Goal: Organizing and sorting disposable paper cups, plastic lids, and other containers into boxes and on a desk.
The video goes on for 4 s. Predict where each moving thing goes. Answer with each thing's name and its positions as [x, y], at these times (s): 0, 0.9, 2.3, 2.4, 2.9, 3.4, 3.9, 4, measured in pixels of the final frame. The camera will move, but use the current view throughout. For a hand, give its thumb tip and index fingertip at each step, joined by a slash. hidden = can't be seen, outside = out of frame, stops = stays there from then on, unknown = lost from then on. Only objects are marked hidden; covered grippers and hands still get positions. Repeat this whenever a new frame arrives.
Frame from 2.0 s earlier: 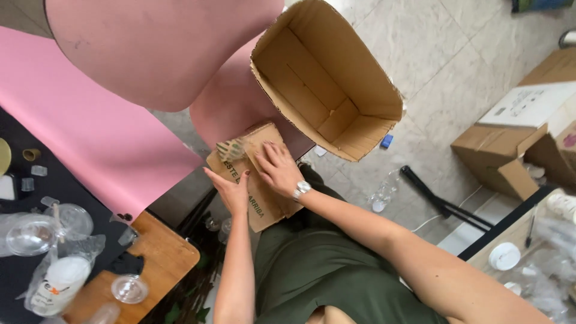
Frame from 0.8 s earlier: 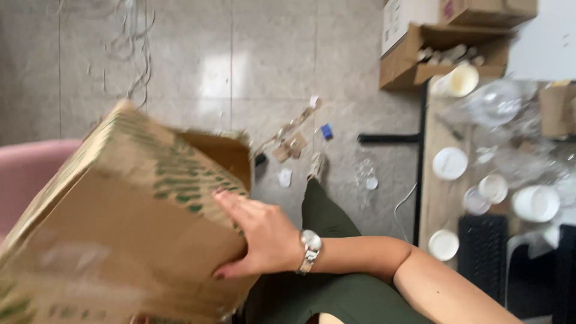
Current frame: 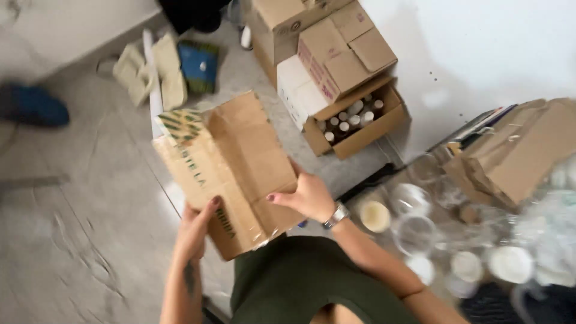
brown cardboard box with green print: [229, 176] outside hidden hidden hidden hidden hidden hidden
left hand: [217, 195]/[202, 185] outside [113, 91]/[115, 92] [120, 115]/[121, 116] [192, 149]/[195, 152] [278, 173]/[278, 175] [289, 216]/[287, 215] [295, 230]/[294, 229]
right hand: [265, 197]/[284, 155] outside [106, 65]/[98, 71] [111, 87]/[106, 96] [139, 151]/[146, 158] [245, 187]/[251, 193] [263, 241]/[271, 246] [267, 256]/[276, 259]

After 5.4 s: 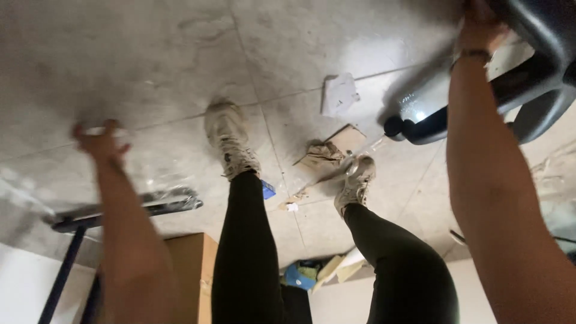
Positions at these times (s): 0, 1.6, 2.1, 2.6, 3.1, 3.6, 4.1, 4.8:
white plastic lid: [95, 131] hidden hidden hidden hidden hidden hidden outside

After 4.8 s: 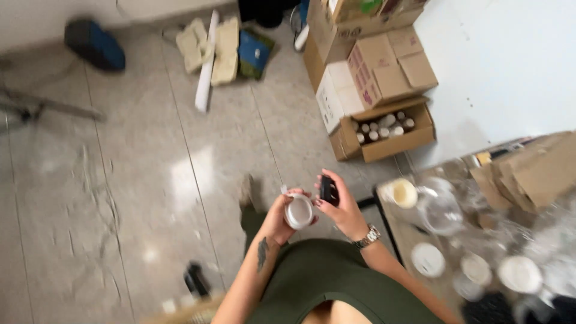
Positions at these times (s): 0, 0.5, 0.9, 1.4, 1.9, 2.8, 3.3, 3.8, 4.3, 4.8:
brown cardboard box with green print: [358, 7] [358, 7] [358, 7] [339, 19] [341, 22] outside outside stops
white plastic lid: [299, 212] [237, 82] [277, 7] outside outside outside outside outside outside outside
black plastic lid: [328, 191] [312, 51] outside outside outside outside outside outside outside outside
left hand: [293, 197]/[301, 191] [234, 65]/[242, 68] outside outside outside outside outside outside outside outside
right hand: [316, 202]/[324, 172] [313, 52]/[319, 45] outside outside outside outside outside outside outside outside

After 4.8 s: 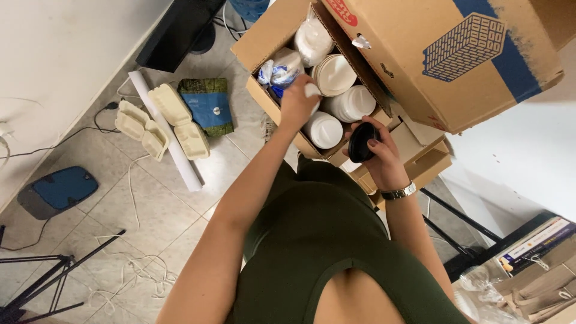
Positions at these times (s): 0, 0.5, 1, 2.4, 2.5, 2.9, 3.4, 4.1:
black plastic lid: [363, 142] [364, 138] [307, 106] [327, 90] [328, 90] [346, 115] [362, 187] outside
left hand: [319, 98]/[314, 84] [315, 100]/[306, 72] [274, 72]/[281, 63] [314, 104]/[315, 93] [314, 97]/[314, 83] [312, 104]/[313, 89] [357, 189]/[363, 179] outside
right hand: [370, 140]/[363, 117] [358, 140]/[361, 116] [302, 121]/[307, 85] [323, 102]/[322, 74] [326, 101]/[321, 76] [334, 128]/[343, 91] [347, 192]/[387, 178] outside

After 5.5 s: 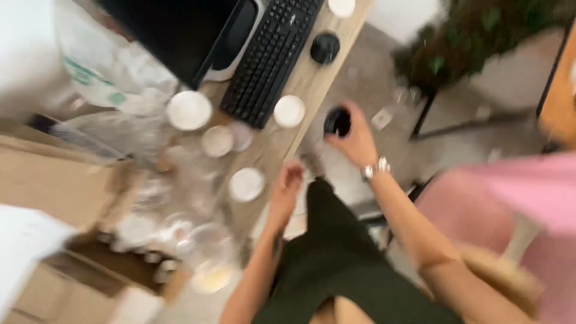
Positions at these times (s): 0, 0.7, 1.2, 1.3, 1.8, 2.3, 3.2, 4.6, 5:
black plastic lid: [337, 122] [325, 54] [298, 128] [275, 172] outside outside outside outside outside
stack of black lids: [325, 48] [329, 30] [291, 127] [264, 193] outside outside outside outside outside
left hand: [298, 177]/[301, 166] [337, 37]/[328, 53] [305, 119]/[277, 126] [276, 178]/[248, 177] outside outside outside outside outside
right hand: [328, 137]/[344, 101] [334, 66]/[319, 34] [320, 129]/[288, 100] [287, 167]/[257, 139] outside outside outside outside outside

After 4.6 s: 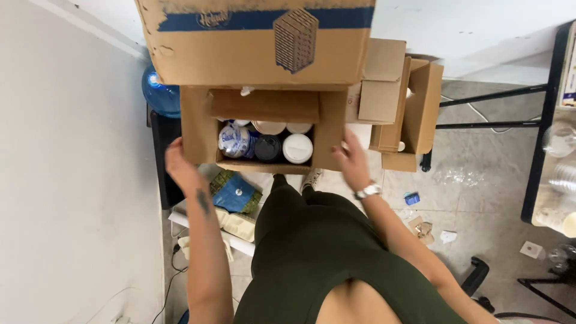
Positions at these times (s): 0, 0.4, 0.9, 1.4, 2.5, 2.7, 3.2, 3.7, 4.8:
brown cardboard box with green print: [264, 131] [266, 131] [273, 125] [278, 129] hidden hidden hidden hidden hidden
left hand: [178, 147]/[188, 137] [187, 151]/[173, 144] [268, 149]/[272, 146] [320, 208]/[322, 197] [549, 312]/[543, 309] outside outside outside outside
right hand: [331, 149]/[339, 125] [324, 144]/[337, 116] [331, 148]/[337, 131] [378, 188]/[384, 180] [509, 323]/[507, 316] [550, 313]/[551, 307] outside outside outside

